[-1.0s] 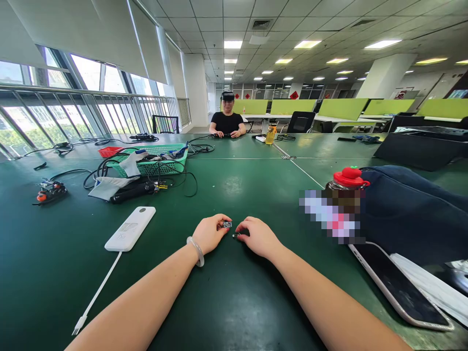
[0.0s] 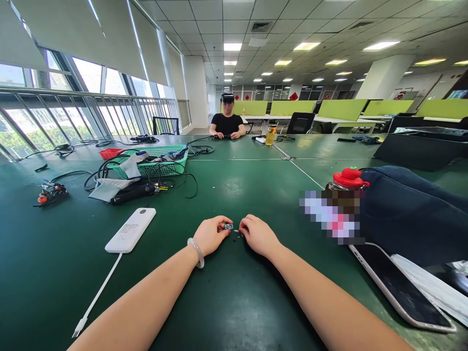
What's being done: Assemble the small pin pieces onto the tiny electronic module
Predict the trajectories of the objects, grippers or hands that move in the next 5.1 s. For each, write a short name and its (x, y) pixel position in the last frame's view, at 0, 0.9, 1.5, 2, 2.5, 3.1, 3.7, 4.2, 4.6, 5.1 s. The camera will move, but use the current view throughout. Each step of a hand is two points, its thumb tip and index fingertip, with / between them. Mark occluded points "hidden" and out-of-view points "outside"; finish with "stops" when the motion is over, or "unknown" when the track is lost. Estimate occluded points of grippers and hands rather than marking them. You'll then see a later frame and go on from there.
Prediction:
left hand: (229, 231)/(233, 224) (230, 232)/(232, 225) (237, 236)/(238, 228) (237, 236)/(238, 228) (232, 232)/(234, 225) (231, 231)/(232, 225) (234, 233)/(235, 226) (238, 232)/(236, 223) (234, 226)/(235, 220) (235, 225)/(236, 220)
right hand: (242, 229)/(241, 232) (238, 231)/(237, 235) (237, 226)/(234, 229) (238, 225)/(235, 229) (236, 230)/(239, 229) (237, 240)/(236, 243) (238, 229)/(233, 231) (241, 222)/(233, 222) (241, 225)/(230, 223) (244, 221)/(239, 216)

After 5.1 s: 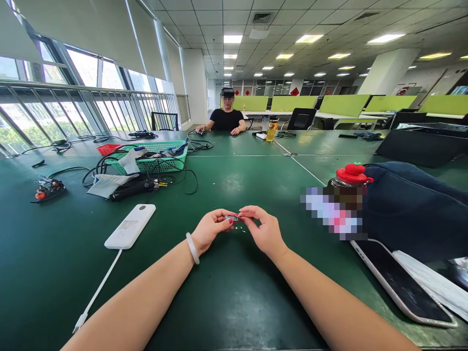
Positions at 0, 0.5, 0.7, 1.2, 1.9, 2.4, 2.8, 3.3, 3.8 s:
right hand: (245, 217)/(240, 212) (242, 220)/(236, 215) (242, 221)/(233, 215) (243, 221)/(233, 219) (244, 220)/(237, 215) (247, 226)/(239, 225) (240, 229)/(239, 228) stops

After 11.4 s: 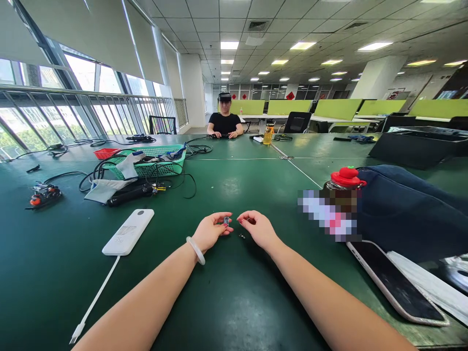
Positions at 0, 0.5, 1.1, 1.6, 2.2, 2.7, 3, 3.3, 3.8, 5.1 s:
left hand: (228, 225)/(232, 215) (231, 226)/(234, 215) (231, 229)/(238, 209) (231, 230)/(239, 208) (230, 229)/(239, 209) (231, 230)/(236, 209) (231, 231)/(238, 211) stops
right hand: (239, 221)/(239, 222) (237, 223)/(240, 222) (237, 225)/(237, 222) (236, 229)/(234, 224) (236, 228)/(236, 229) stops

